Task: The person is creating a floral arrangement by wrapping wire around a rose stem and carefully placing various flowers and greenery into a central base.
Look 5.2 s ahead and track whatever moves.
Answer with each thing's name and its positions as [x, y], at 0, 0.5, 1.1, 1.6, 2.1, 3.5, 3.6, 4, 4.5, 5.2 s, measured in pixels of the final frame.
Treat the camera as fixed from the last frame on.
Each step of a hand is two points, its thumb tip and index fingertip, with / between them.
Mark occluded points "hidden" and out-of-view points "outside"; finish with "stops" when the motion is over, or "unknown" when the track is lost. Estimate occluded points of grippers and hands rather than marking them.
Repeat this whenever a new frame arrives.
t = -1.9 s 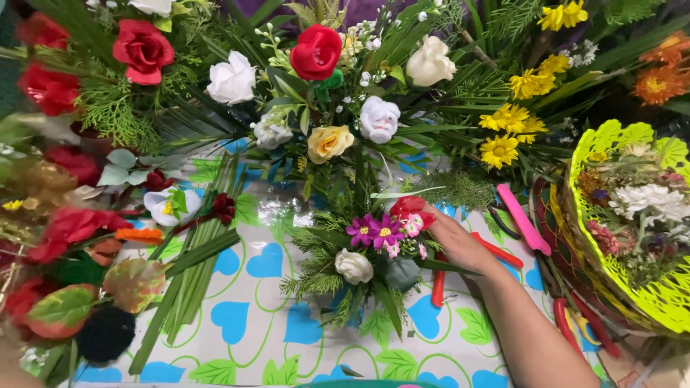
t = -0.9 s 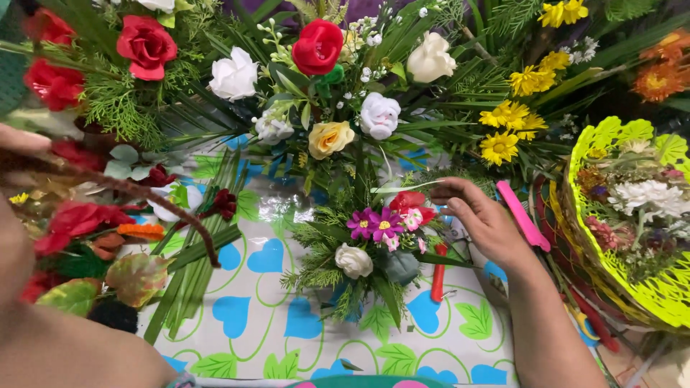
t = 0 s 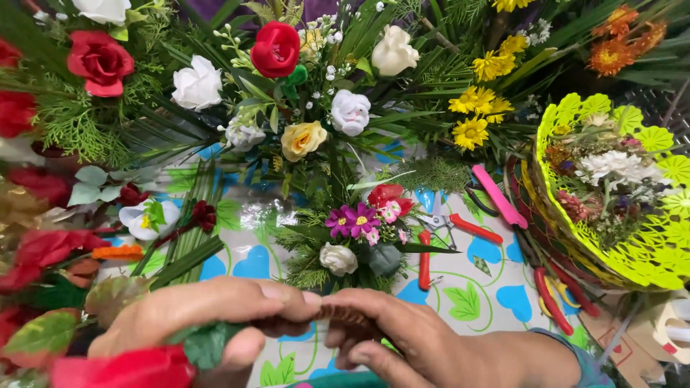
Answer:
red rosebud with brown pipe-cleaner stem: [275, 321] [239, 257] [234, 330] [207, 234] [195, 238] [244, 253] [245, 273] [260, 263] [270, 255] [360, 82]
left hand: [254, 315]/[281, 291] [217, 233]/[255, 228] [204, 290]/[287, 298] [134, 209]/[193, 197] [106, 201]/[173, 193] [97, 211]/[106, 199] [89, 212]/[111, 215] [104, 250]/[141, 249] [267, 265]/[217, 258] [365, 236]/[371, 167]
right hand: [358, 352]/[330, 299] [395, 335]/[347, 313] [413, 345]/[384, 322] [404, 325]/[374, 298] [385, 315]/[361, 290] [432, 304]/[405, 286] [437, 307]/[414, 293] [479, 266]/[444, 258] [423, 196]/[408, 196] [406, 183]/[400, 177]

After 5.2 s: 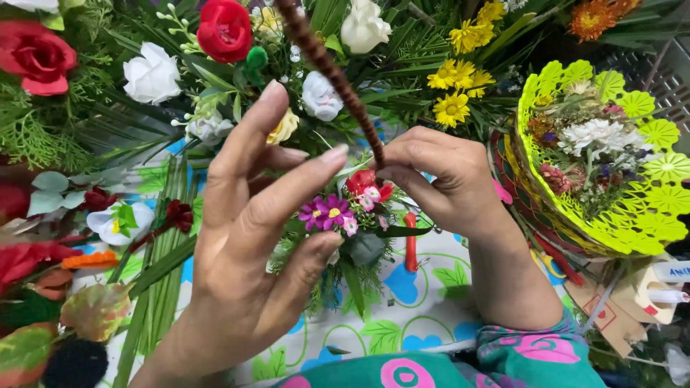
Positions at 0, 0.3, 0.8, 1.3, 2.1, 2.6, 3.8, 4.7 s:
red rosebud with brown pipe-cleaner stem: [321, 61] [433, 63] [382, 58] [365, 63] [376, 71] [349, 70] [371, 108] [375, 138]
left hand: [328, 237]/[330, 159] [329, 200]/[331, 131] [349, 200]/[371, 148] [342, 195]/[358, 145] [348, 203]/[356, 160] [344, 203]/[350, 168] [339, 215]/[349, 182] [341, 218]/[357, 183]
right hand: [381, 170]/[374, 163] [388, 158]/[383, 151] [356, 187]/[352, 185] [349, 186]/[363, 189] [344, 194]/[335, 180] [339, 194]/[329, 186] [338, 192]/[338, 191] [344, 195]/[339, 199]

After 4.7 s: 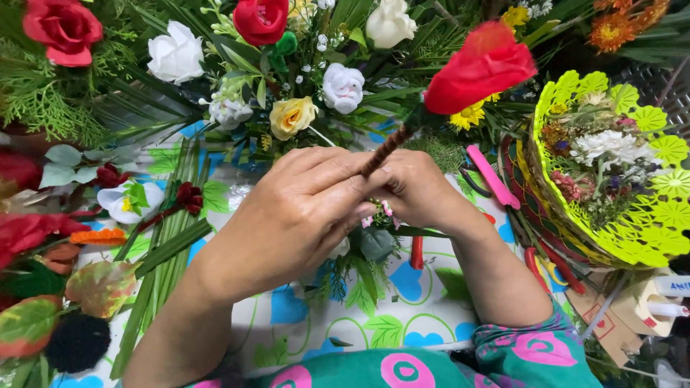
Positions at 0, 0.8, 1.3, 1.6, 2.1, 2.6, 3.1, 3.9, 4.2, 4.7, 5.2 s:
red rosebud with brown pipe-cleaner stem: [401, 134] [404, 114] [341, 91] [365, 100] [380, 111] [376, 112] [382, 130] [369, 139] [359, 139] [352, 145] [358, 139]
left hand: [369, 209]/[386, 175] [357, 177]/[388, 154] [354, 167]/[380, 146] [357, 170]/[382, 155] [354, 168]/[381, 155] [354, 169]/[377, 167] [344, 182]/[358, 186] [347, 187]/[372, 176] [342, 181]/[366, 171] [336, 189]/[368, 171] [340, 171]/[367, 163]
right hand: [361, 190]/[356, 193] [381, 189]/[368, 186] [385, 196]/[374, 191] [373, 190]/[372, 193] [387, 191]/[366, 189] [389, 193]/[361, 179] [389, 199]/[368, 191] [358, 194]/[354, 193] [356, 193]/[357, 194] [363, 191]/[352, 191] [369, 192]/[357, 193]

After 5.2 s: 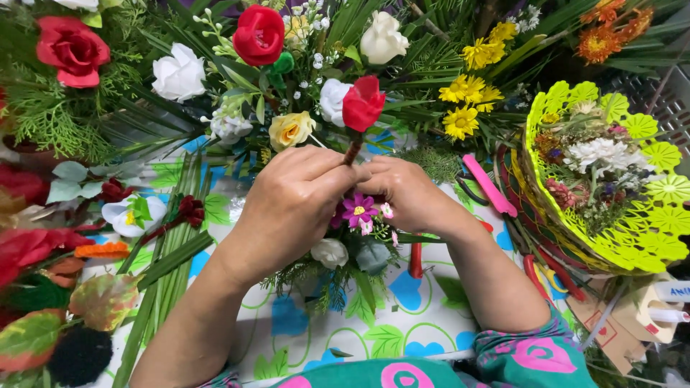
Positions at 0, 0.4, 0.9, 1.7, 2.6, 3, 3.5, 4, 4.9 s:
red rosebud with brown pipe-cleaner stem: [353, 151] [344, 154] [350, 157] [374, 162] [396, 129] [529, 109] [608, 79] [460, 107] [432, 124]
left hand: [335, 182]/[361, 174] [334, 193]/[357, 182] [324, 197]/[332, 188] [363, 195]/[363, 168] [331, 206]/[339, 191] [333, 202]/[338, 189] [350, 174]/[356, 151] [366, 224]/[400, 219] [390, 252]/[410, 248]
right hand: [365, 202]/[353, 203] [360, 207]/[346, 200] [364, 192]/[359, 194] [362, 190]/[370, 192] [373, 178]/[378, 181] [436, 159]/[439, 151] [596, 81]/[597, 80] [457, 129]/[454, 108] [418, 156]/[417, 130]

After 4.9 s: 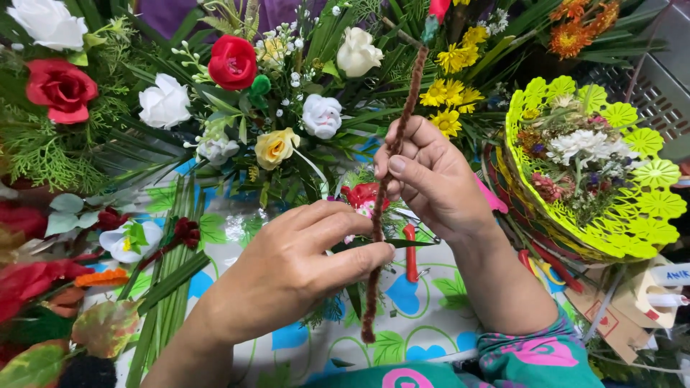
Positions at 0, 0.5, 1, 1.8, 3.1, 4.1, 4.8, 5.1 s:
red rosebud with brown pipe-cleaner stem: [400, 131] [441, 129] [462, 121] [504, 136] [528, 185] [504, 145] [522, 150] [519, 150]
left hand: [367, 257]/[386, 252] [372, 251]/[366, 240] [347, 215]/[347, 210] [350, 218]/[363, 203] [374, 229]/[354, 235] [371, 237]/[347, 248] [376, 240]/[373, 232] [372, 225]/[358, 230]
right hand: [392, 162]/[390, 137] [405, 163]/[399, 144] [392, 253]/[374, 127] [381, 200]/[379, 191] [386, 223]/[383, 219] [405, 216]/[393, 210] [399, 214]/[394, 210] [389, 208]/[390, 207]

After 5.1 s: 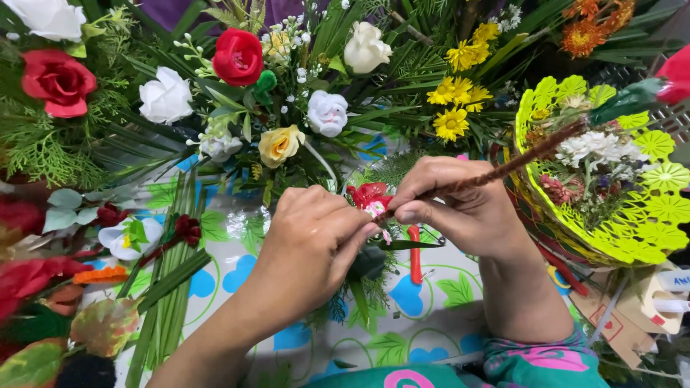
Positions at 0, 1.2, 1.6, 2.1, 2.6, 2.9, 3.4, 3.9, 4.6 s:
red rosebud with brown pipe-cleaner stem: [534, 153] [500, 125] [500, 129] [485, 117] [474, 105] [474, 102] [530, 103] [442, 143] [388, 177]
left hand: [377, 227]/[363, 231] [380, 241]/[380, 233] [380, 243]/[373, 237] [377, 232]/[369, 229] [380, 233]/[369, 229] [378, 226]/[371, 215] [332, 212]/[338, 198] [331, 230]/[330, 220] [347, 239]/[337, 212]
right hand: [396, 210]/[396, 209] [475, 145]/[447, 154] [503, 122]/[465, 148] [454, 144]/[424, 168] [437, 154]/[416, 166] [437, 147]/[419, 148] [460, 139]/[448, 133] [392, 178]/[379, 183] [367, 211]/[357, 206]

